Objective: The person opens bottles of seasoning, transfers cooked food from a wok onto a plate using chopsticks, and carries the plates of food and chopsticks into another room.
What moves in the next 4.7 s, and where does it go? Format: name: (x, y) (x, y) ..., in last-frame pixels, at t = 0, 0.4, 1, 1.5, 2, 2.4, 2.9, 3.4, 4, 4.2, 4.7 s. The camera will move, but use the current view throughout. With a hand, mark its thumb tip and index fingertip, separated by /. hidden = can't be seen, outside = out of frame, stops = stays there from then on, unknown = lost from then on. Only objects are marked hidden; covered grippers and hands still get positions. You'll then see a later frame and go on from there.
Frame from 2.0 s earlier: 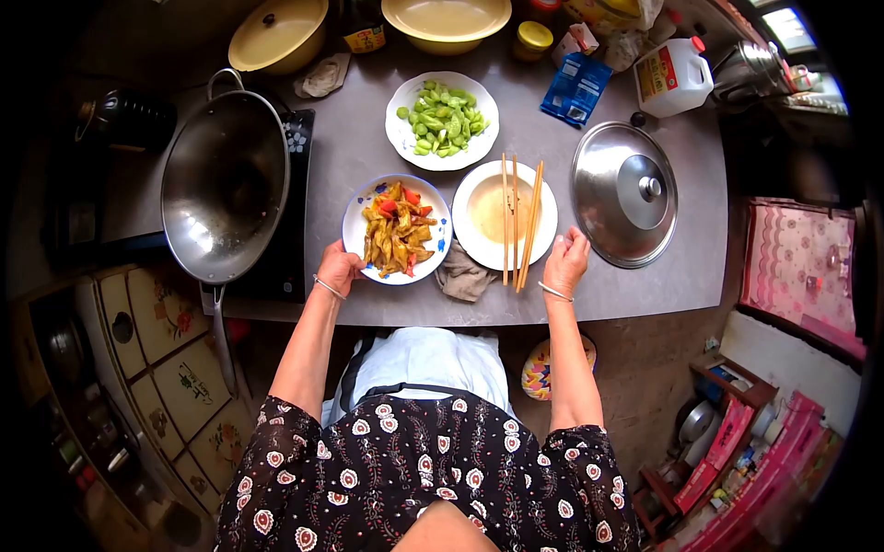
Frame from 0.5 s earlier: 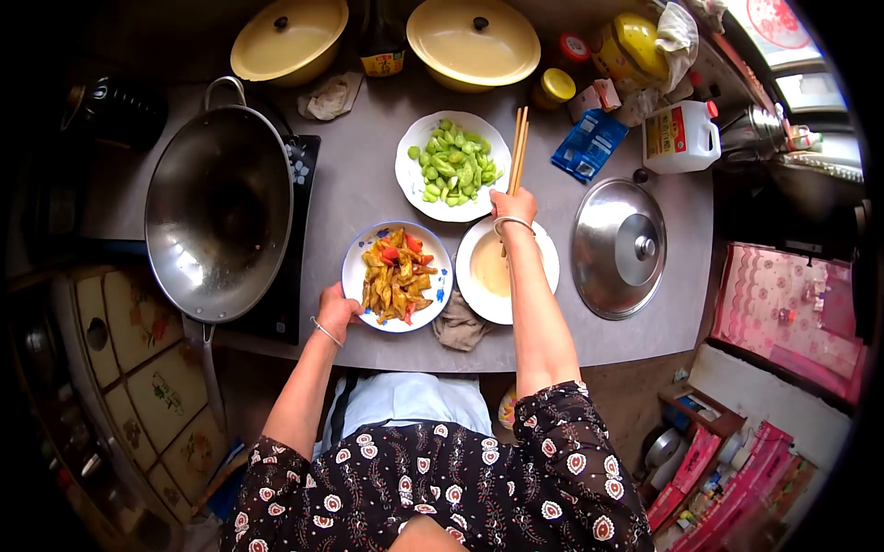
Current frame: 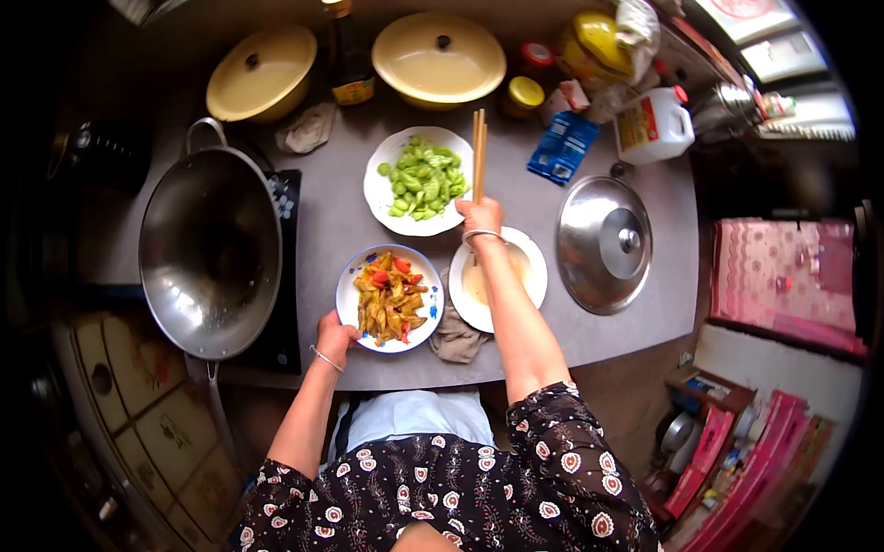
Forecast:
blue-flowered plate of stir-fried eggplant: (389, 298) (389, 300) (414, 327) (510, 405) (558, 440) (577, 468) (612, 468) (673, 433) (740, 367) (755, 347) (782, 303)
white plate of green cucumber pieces: (421, 181) (450, 207) (563, 403) (572, 482) (557, 510) (570, 526) (605, 513) (666, 476) (730, 408) (745, 391) (768, 345)
bunch of wooden chopsticks: (478, 171) (515, 211) (584, 428) (569, 504) (537, 538) (555, 544) (593, 532) (653, 498) (721, 428) (737, 413) (763, 369)
left hand: (358, 332)/(358, 312) (356, 333)/(359, 309) (369, 357)/(382, 327) (451, 425)/(471, 405) (523, 447)/(538, 436) (553, 480)/(566, 468) (591, 483)/(602, 471) (663, 445)/(668, 434) (736, 380)/(737, 369) (753, 355)/(754, 346) (783, 306)/(783, 300)
right hand: (456, 200)/(460, 204) (483, 238)/(484, 236) (559, 430)/(561, 423) (550, 501)/(551, 498) (532, 529)/(532, 529) (551, 541)/(552, 540) (588, 529)/(587, 529) (651, 493)/(651, 494) (720, 425)/(719, 426) (736, 409)/(735, 410) (762, 364)/(761, 364)

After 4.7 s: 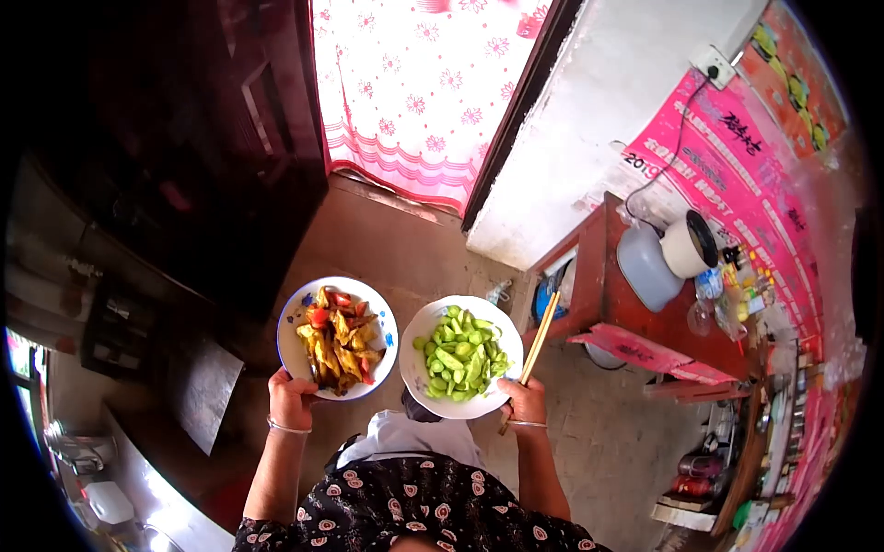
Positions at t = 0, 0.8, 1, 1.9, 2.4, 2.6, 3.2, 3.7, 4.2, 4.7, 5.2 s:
blue-flowered plate of stir-fried eggplant: (337, 338) (402, 118) (428, 93) (453, 91) (447, 98) (441, 111) (403, 124) (455, 110) (439, 107) (438, 77) (431, 62)
white plate of green cucumber pieces: (460, 356) (452, 176) (447, 157) (441, 144) (477, 187) (493, 204) (510, 179) (514, 167) (495, 135) (487, 102) (469, 80)
bunch of wooden chopsticks: (530, 360) (506, 172) (499, 156) (485, 139) (516, 195) (527, 212) (539, 181) (545, 170) (524, 136) (514, 102) (493, 80)
pink floral mesh curtain: (418, 97) (418, 97) (418, 97) (389, 59) (388, 85) (394, 110) (414, 173) (480, 155) hidden hidden hidden
left hand: (310, 387)/(311, 365) (371, 133)/(377, 126) (399, 101)/(405, 98) (431, 94)/(435, 96) (430, 110)/(432, 110) (426, 118)/(425, 117) (399, 136)/(394, 136) (450, 116)/(446, 116) (439, 114)/(434, 114) (435, 80)/(431, 80) (428, 63)/(424, 64)
right hand: (501, 383)/(502, 379) (486, 185)/(487, 187) (479, 166)/(481, 168) (468, 149)/(467, 150) (499, 203)/(500, 204) (512, 216)/(513, 217) (528, 187)/(528, 187) (535, 175)/(535, 175) (515, 141)/(515, 141) (504, 106)/(504, 106) (486, 85)/(485, 86)

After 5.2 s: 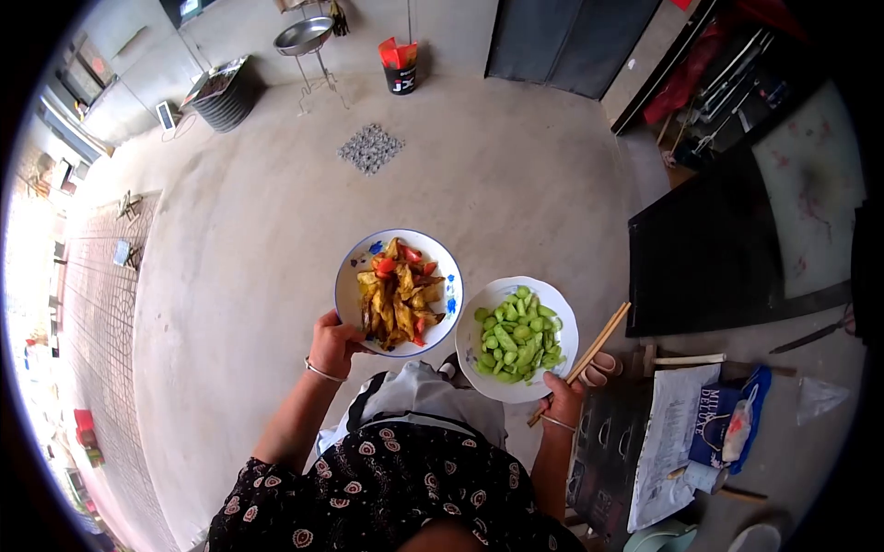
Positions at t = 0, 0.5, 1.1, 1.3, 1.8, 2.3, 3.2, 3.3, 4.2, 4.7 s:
blue-flowered plate of stir-fried eggplant: (398, 293) (433, 205) (510, 124) (521, 112) (542, 74) (548, 42) (539, 27) (535, 25) (513, 20) (512, 31)
white plate of green cucumber pieces: (517, 339) (545, 250) (580, 181) (585, 163) (594, 117) (583, 82) (551, 61) (548, 61) (534, 48) (555, 64)
bunch of wooden chopsticks: (581, 363) (605, 270) (629, 194) (631, 171) (632, 123) (612, 84) (570, 60) (567, 60) (543, 43) (578, 62)
gray striped mesh curtain panel: (529, 37) (529, 37) (529, 37) (529, 37) (529, 37) (529, 37) (529, 37) (529, 37) (463, 5) (454, 12)
gray striped mesh curtain panel: (601, 46) (601, 46) (601, 46) (601, 46) (601, 46) (601, 46) (601, 46) (601, 46) (590, 11) (629, 35)
left hand: (348, 350)/(355, 329) (389, 246)/(397, 233) (480, 140)/(482, 136) (500, 119)/(500, 117) (525, 75)/(525, 76) (538, 42)/(536, 44) (531, 26)/(529, 29) (526, 24)/(525, 27) (507, 19)/(506, 22) (509, 30)/(506, 34)
right hand: (538, 389)/(542, 381) (572, 289)/(574, 284) (608, 207)/(608, 206) (615, 179)/(616, 179) (618, 127)/(620, 128) (605, 87)/(604, 88) (568, 62)/(566, 64) (564, 62)/(561, 63) (545, 46)/(543, 48) (570, 65)/(573, 66)

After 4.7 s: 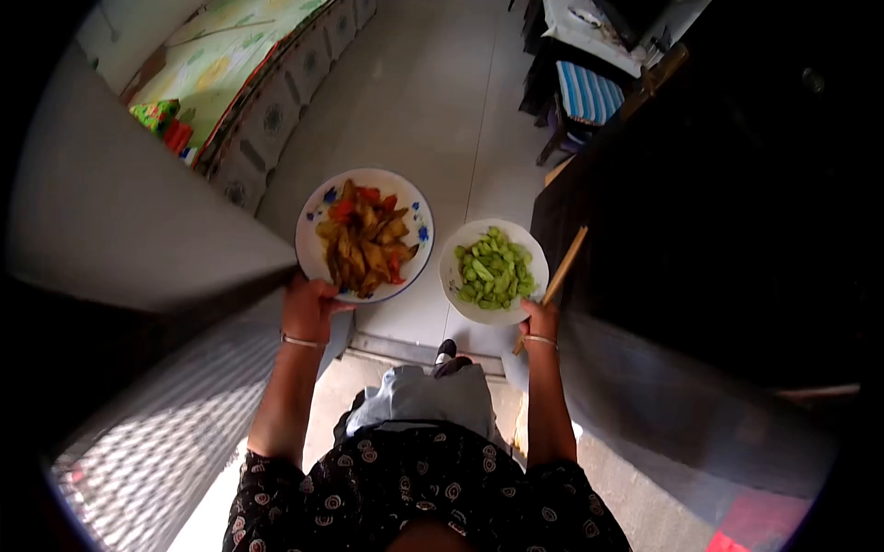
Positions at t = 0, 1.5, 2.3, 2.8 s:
blue-flowered plate of stir-fried eggplant: (365, 235) (501, 31) outside outside
white plate of green cucumber pieces: (493, 270) (565, 73) (545, 12) outside
bunch of wooden chopsticks: (551, 288) (597, 84) (571, 19) (560, 1)
left hand: (332, 289)/(337, 267) (492, 36)/(486, 35) outside outside
right hand: (523, 302)/(529, 301) (583, 84)/(584, 86) (562, 19)/(563, 21) (550, 1)/(551, 2)

